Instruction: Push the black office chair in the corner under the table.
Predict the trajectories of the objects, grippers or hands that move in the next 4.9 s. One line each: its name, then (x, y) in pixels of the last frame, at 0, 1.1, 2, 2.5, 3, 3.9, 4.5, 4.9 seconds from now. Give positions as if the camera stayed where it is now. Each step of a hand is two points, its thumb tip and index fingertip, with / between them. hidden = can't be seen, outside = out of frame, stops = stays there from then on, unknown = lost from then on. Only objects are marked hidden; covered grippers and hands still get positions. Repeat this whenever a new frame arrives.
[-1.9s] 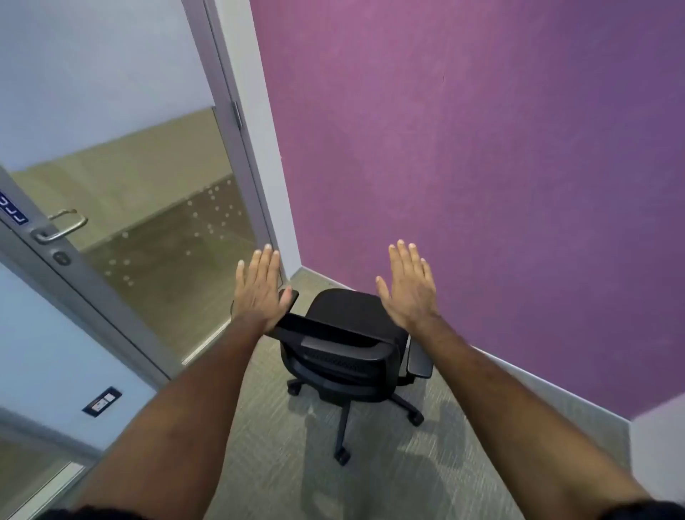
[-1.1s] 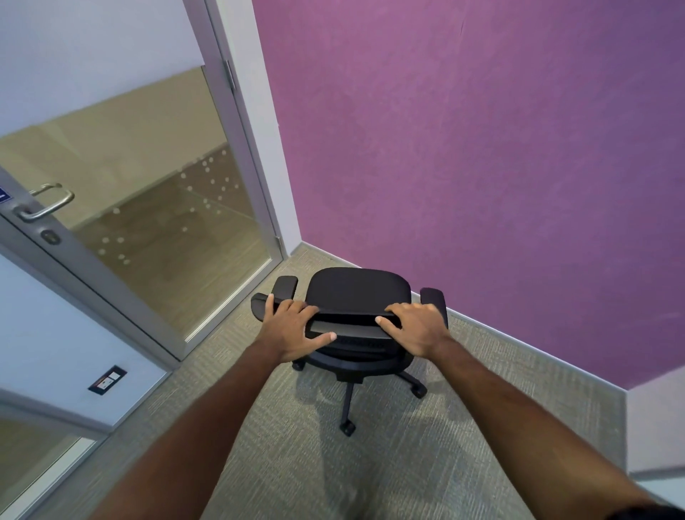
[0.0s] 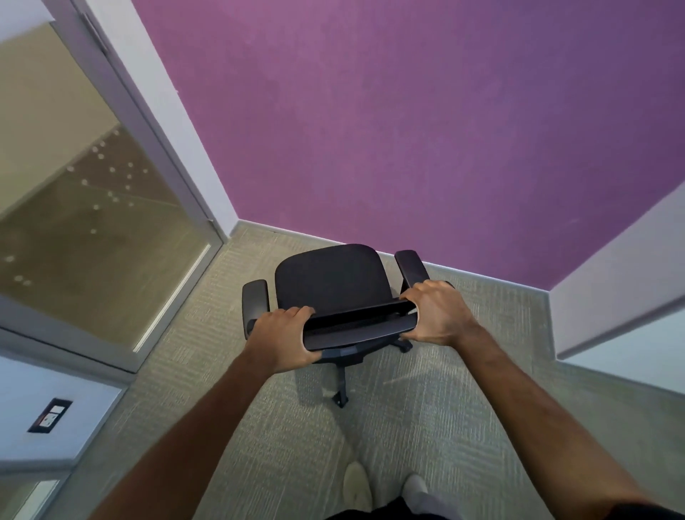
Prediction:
black office chair: (337, 311) (481, 492) (594, 492) (680, 485) outside outside outside outside
left hand: (324, 351)/(314, 312) outside/(429, 466) (514, 443)/(549, 419) (620, 415)/(663, 413) outside outside outside outside
right hand: (392, 335)/(404, 309) outside outside outside outside outside outside outside

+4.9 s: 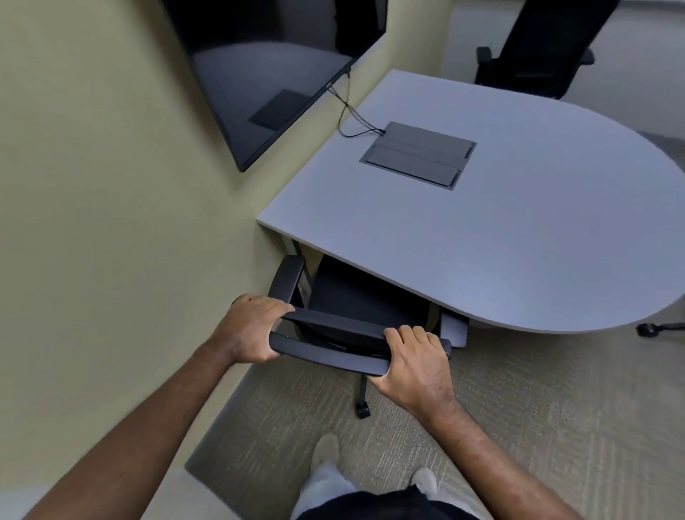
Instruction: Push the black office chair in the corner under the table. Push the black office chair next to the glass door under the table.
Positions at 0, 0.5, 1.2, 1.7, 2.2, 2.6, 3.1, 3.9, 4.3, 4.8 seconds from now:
black office chair: (353, 325) (326, 293) (318, 266) (316, 264) (316, 270) (321, 276) hidden hidden hidden hidden
left hand: (282, 352)/(290, 313) (278, 290)/(290, 263) (280, 249)/(288, 236) (279, 249)/(289, 232) (280, 249)/(289, 232) (285, 257)/(293, 233) (417, 312)/(425, 275) outside outside outside
right hand: (366, 374)/(392, 343) (341, 313)/(374, 293) (340, 274)/(369, 263) (338, 270)/(365, 262) (339, 275)/(364, 261) (341, 280)/(365, 259) (446, 330)/(466, 314) outside outside outside

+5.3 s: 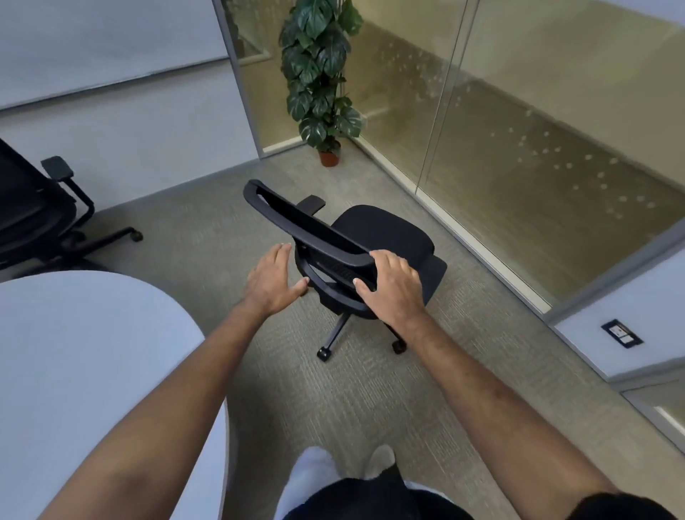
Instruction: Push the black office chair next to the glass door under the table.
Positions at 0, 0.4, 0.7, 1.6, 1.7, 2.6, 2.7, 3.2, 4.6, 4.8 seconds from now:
black office chair: (353, 257) (345, 259) (347, 267) (386, 249) (386, 252) (356, 279) (352, 289) (342, 315) (325, 340) (323, 344)
left hand: (307, 278)/(286, 242) (301, 250)/(301, 200) (281, 229)/(300, 196) (364, 218)/(354, 200) (374, 223)/(362, 205) (436, 281)/(399, 269) (446, 287)/(404, 277) (476, 278)/(431, 282) (440, 237)/(410, 263) (433, 242)/(403, 267)
right hand: (354, 282)/(372, 255) (314, 260)/(343, 227) (317, 252)/(338, 229) (407, 227)/(402, 207) (418, 229)/(411, 210) (468, 253)/(440, 238) (470, 255)/(442, 241) (473, 234)/(438, 235) (407, 209)/(383, 221) (403, 209)/(372, 225)

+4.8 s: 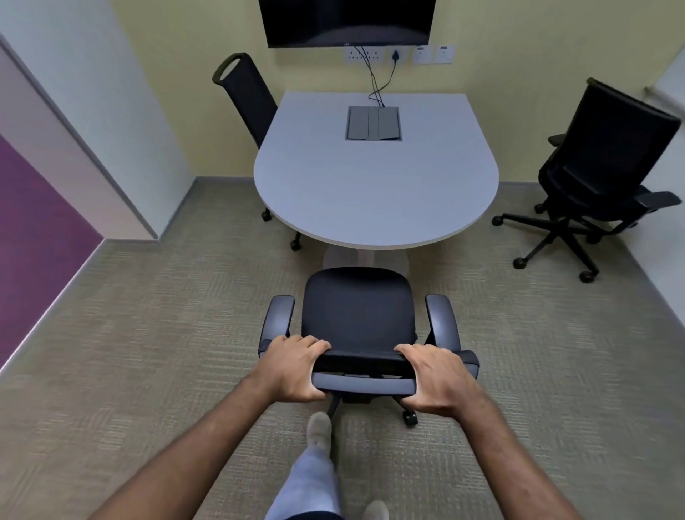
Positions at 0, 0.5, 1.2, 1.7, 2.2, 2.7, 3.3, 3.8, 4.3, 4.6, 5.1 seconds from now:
black office chair: (361, 341) (355, 326) (363, 331) (363, 331) (365, 320) (354, 302) (366, 290) (360, 288) stops
left hand: (330, 390)/(329, 345) (318, 354)/(317, 318) (321, 361)/(325, 322) (321, 365)/(323, 328) (326, 341)/(324, 309) (316, 292)/(315, 267) (335, 246)/(333, 228) (334, 240)/(332, 222) (335, 240)/(331, 222) (334, 240)/(332, 221) (334, 253)/(333, 226)
right hand: (395, 392)/(395, 348) (378, 356)/(384, 326) (392, 368)/(394, 338) (394, 369)/(394, 339) (393, 341)/(392, 316) (372, 296)/(374, 274) (381, 248)/(384, 233) (382, 244)/(385, 230) (382, 241)/(386, 228) (383, 243)/(386, 230) (392, 258)/(401, 234)

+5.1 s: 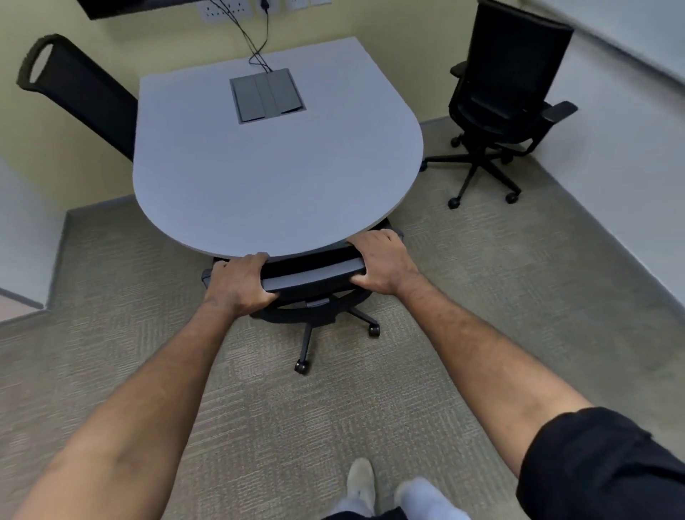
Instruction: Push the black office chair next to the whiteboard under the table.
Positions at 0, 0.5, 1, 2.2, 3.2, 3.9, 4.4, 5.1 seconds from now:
black office chair: (314, 287) (403, 140) stops
black office chair: (501, 99) (501, 99) (501, 99) (501, 99) (505, 93) (516, 96) (522, 96) (513, 97)
left hand: (279, 293)/(266, 259) (418, 287)/(421, 250) (513, 226)/(508, 201) (535, 43)/(532, 22) (524, 32)/(526, 13) (559, 28)/(546, 24) (589, 24)/(558, 29) (597, 21)/(556, 30)
right hand: (351, 278)/(352, 243) (471, 301)/(475, 263) (594, 254)/(603, 224) (594, 44)/(607, 25) (556, 30)/(554, 32) (597, 33)/(596, 27) (616, 32)/(613, 28) (611, 32)/(598, 24)

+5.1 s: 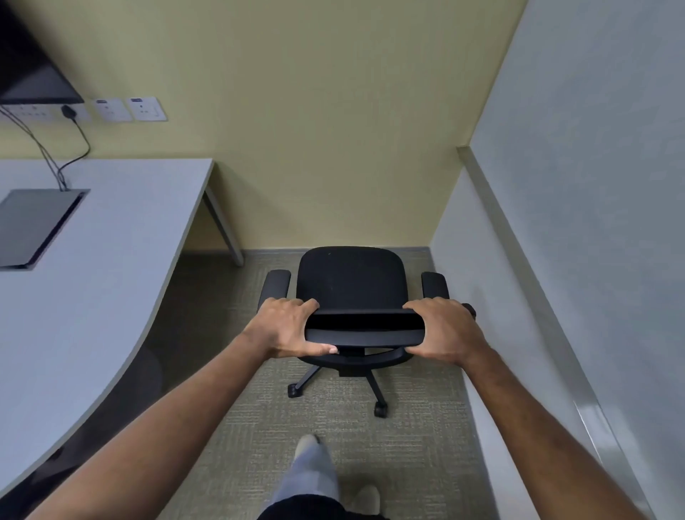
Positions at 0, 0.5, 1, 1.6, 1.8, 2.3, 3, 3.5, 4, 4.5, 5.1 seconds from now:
black office chair: (355, 313) (324, 268) (309, 227) (310, 196) (307, 192) (292, 189) (239, 196) (209, 197) (204, 184) (198, 180) (198, 178)
left hand: (336, 346)/(314, 305) (332, 301)/(299, 283) (338, 254)/(298, 252) (341, 213)/(300, 223) (336, 206)/(297, 220) (312, 194)/(273, 214) (249, 194)/(214, 215) (214, 190)/(181, 216) (213, 174)/(183, 198) (197, 172)/(170, 194) (196, 170)/(170, 192)
right hand: (402, 347)/(404, 312) (388, 285)/(380, 263) (373, 230)/(360, 213) (356, 189)/(337, 180) (347, 183)/(327, 175) (319, 177)/(297, 169) (262, 175)/(244, 169) (230, 171)/(212, 165) (222, 157)/(206, 154) (210, 155)/(197, 153) (208, 153)/(193, 150)

